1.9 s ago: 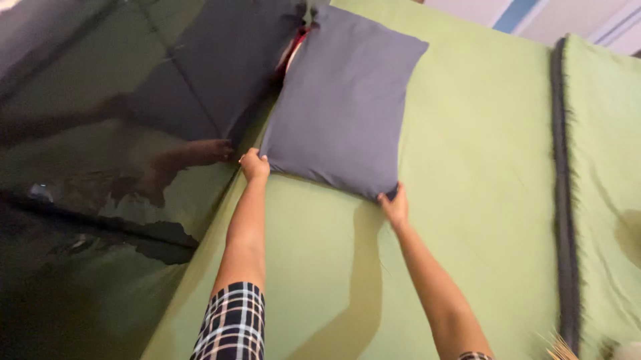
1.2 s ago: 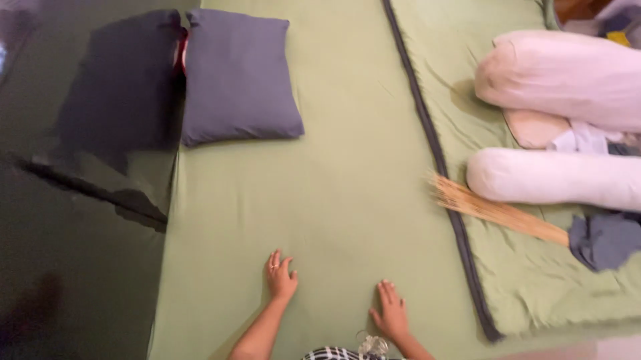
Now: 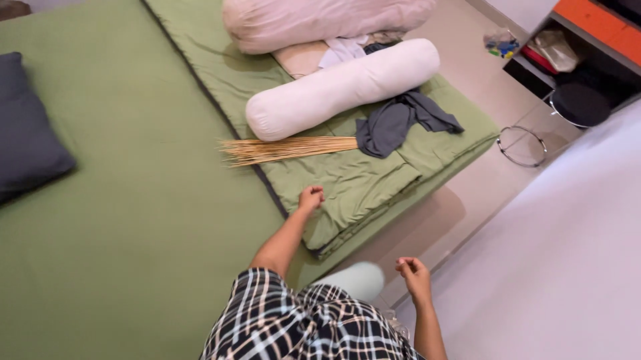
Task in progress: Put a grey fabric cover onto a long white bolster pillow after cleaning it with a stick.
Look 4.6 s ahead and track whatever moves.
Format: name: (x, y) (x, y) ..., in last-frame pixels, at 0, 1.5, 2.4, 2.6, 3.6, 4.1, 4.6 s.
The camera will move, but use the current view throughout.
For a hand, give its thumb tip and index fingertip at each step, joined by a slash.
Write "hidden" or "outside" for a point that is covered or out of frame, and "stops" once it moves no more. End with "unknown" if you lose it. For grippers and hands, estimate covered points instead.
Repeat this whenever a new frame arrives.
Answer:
stick broom with green handle: (311, 147) (376, 151) (492, 113) (371, 120) (570, 120) (475, 145) (513, 193)
long white bolster pillow: (344, 88) (344, 88) (355, 94) (359, 102) (452, 55) (459, 119) (448, 120)
left hand: (322, 191)/(323, 187) (365, 134)/(375, 129) (316, 98)/(307, 102) (321, 92)/(313, 98) (432, 43)/(430, 46) (384, 118)/(388, 94) (379, 117)/(369, 91)
right hand: (400, 261)/(398, 261) (416, 162)/(416, 135) (454, 162)/(458, 169) (415, 181)/(424, 177) (487, 185)/(485, 192) (453, 189)/(454, 194) (478, 223)/(479, 232)

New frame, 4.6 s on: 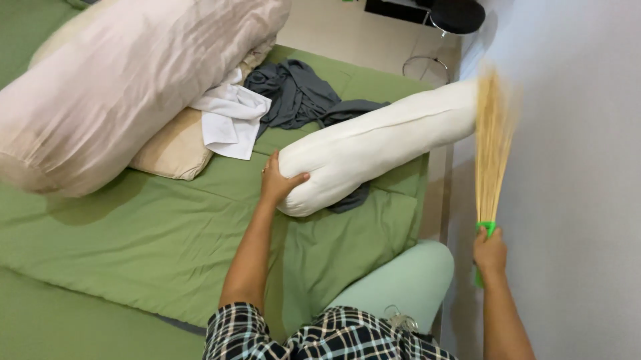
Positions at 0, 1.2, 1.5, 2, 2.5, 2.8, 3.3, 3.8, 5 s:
stick broom with green handle: (490, 175) (470, 139) (431, 160) (302, 177) (433, 144) (440, 158) (364, 182) (386, 182) (387, 146)
long white bolster pillow: (383, 140) (386, 141) (387, 130) (377, 148) (367, 147) (365, 148) (377, 155) (376, 170) (345, 141)
left hand: (307, 175)/(273, 149) (306, 176)/(277, 150) (305, 164)/(282, 146) (275, 208)/(262, 190) (273, 180)/(264, 175) (283, 157)/(272, 146) (281, 158)/(277, 160) (317, 133)/(315, 132) (311, 190)/(289, 148)
right hand: (476, 224)/(481, 230) (456, 218)/(456, 223) (453, 229)/(460, 234) (366, 245)/(374, 240) (439, 227)/(440, 229) (460, 231)/(467, 237) (422, 246)/(431, 245) (440, 253)/(452, 254) (390, 229)/(390, 227)

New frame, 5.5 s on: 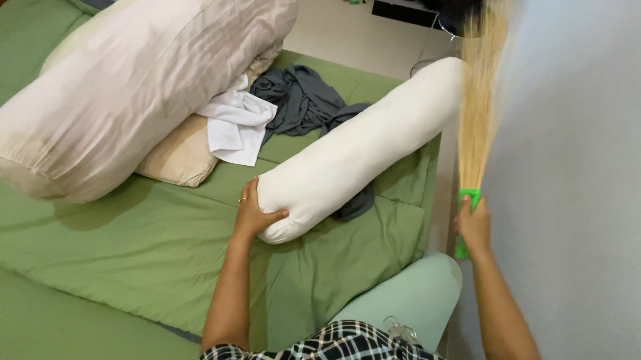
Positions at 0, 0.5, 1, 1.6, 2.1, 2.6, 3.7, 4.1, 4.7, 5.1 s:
stick broom with green handle: (477, 130) (501, 143) (520, 129) (514, 131) (531, 155) (385, 153) (306, 146) (365, 105) (400, 143) (397, 147)
long white bolster pillow: (363, 152) (369, 143) (369, 146) (370, 149) (367, 142) (312, 133) (304, 143) (288, 151) (323, 143) (399, 187)
left hand: (288, 213)/(254, 175) (295, 210)/(256, 172) (309, 223)/(272, 191) (305, 221)/(270, 184) (276, 195)/(268, 179) (248, 224)/(250, 226) (255, 203)/(259, 205) (254, 211)/(259, 211) (288, 216)/(289, 213) (397, 269)/(381, 267)
right hand: (463, 195)/(464, 205) (492, 199)/(493, 209) (520, 198)/(530, 210) (505, 226)/(509, 231) (514, 233)/(512, 242) (434, 214)/(445, 214) (382, 225)/(389, 213) (399, 189)/(409, 186) (397, 197)/(402, 186) (424, 147)/(404, 154)

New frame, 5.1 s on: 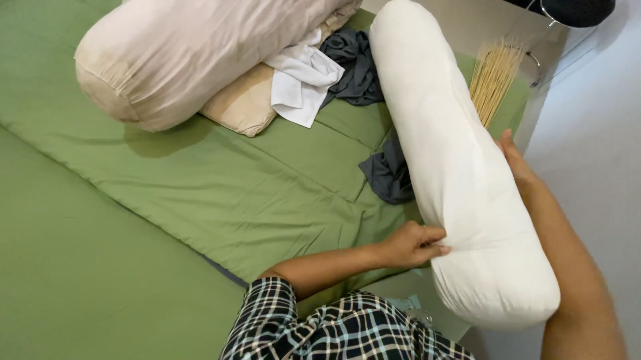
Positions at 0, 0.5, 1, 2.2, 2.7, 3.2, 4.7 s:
long white bolster pillow: (461, 170) (486, 205) (578, 209) (433, 241) (429, 247) (438, 252) (438, 238)
grey fabric cover: (389, 172) (389, 172) (411, 102) (419, 96) (470, 113) (377, 121) (360, 159)
grey fabric cover: (350, 66) (350, 66) (350, 66) (350, 66) (350, 66) (350, 66) (431, 33)
left hand: (444, 250)/(426, 245) (418, 266)/(425, 257) (370, 99)/(364, 104) (380, 53)/(395, 27) (424, 103)/(420, 95) (349, 148)/(349, 139) outside
right hand: (499, 133)/(468, 139) (514, 243)/(539, 204) (590, 275)/(630, 242) (421, 158)/(448, 140) (418, 186)/(423, 152) (440, 194)/(449, 162) (439, 201)/(456, 158)

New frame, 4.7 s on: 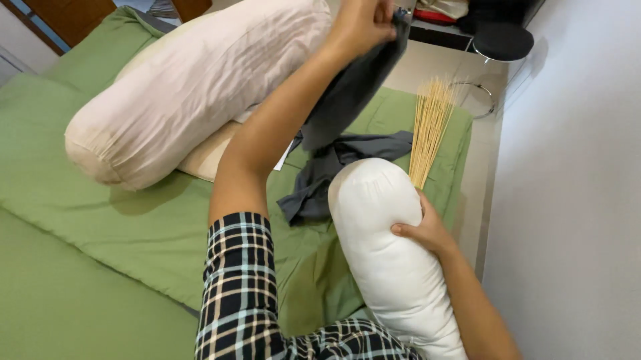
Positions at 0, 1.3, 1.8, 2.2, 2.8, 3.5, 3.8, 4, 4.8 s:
long white bolster pillow: (399, 265) (402, 286) (401, 289) (400, 281) (403, 290) (411, 283) (411, 279) (406, 280) (419, 292)
grey fabric cover: (359, 85) (322, 144) (321, 146) (324, 135) (336, 138) (337, 139) (333, 138) (327, 139) (366, 183)
left hand: (394, 32)/(385, 19) (415, 191)/(427, 193) (412, 195)/(421, 196) (378, 141)/(388, 134) (349, 171)/(357, 170) (359, 179)/(357, 177) (361, 166)/(359, 138) (379, 157)/(379, 150) (389, 272)/(409, 258)
right hand: (393, 229)/(406, 187) (402, 238)/(423, 181) (395, 238)/(406, 188) (395, 229)/(408, 189) (393, 231)/(407, 196) (411, 224)/(424, 192) (411, 213)/(427, 186) (400, 216)/(419, 186) (425, 204)/(438, 182)

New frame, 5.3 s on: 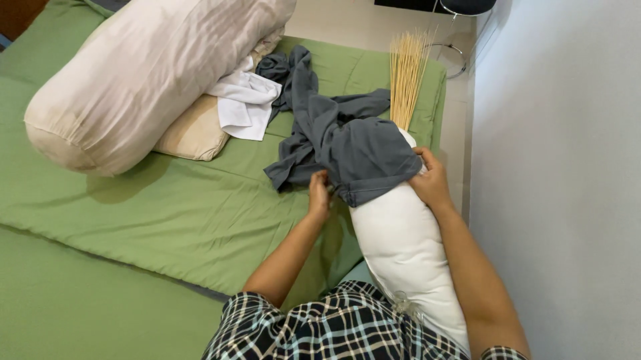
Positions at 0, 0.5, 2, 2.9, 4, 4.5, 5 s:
long white bolster pillow: (403, 242) (409, 237) (384, 240) (400, 253) (411, 237) (399, 230) (395, 235)
grey fabric cover: (356, 150) (367, 145) (350, 105) (341, 119) (355, 93) (307, 105) (312, 108)
left hand: (321, 175)/(328, 173) (332, 161)/(352, 165) (368, 134)/(368, 119) (413, 154)/(412, 153) (346, 58)/(352, 53) (416, 88)/(425, 84) (422, 124)/(416, 117)
right hand: (401, 167)/(407, 154) (439, 143)/(441, 143) (396, 174)/(391, 176) (403, 185)/(396, 193) (443, 176)/(434, 172) (431, 171)/(420, 172) (411, 165)/(407, 162)

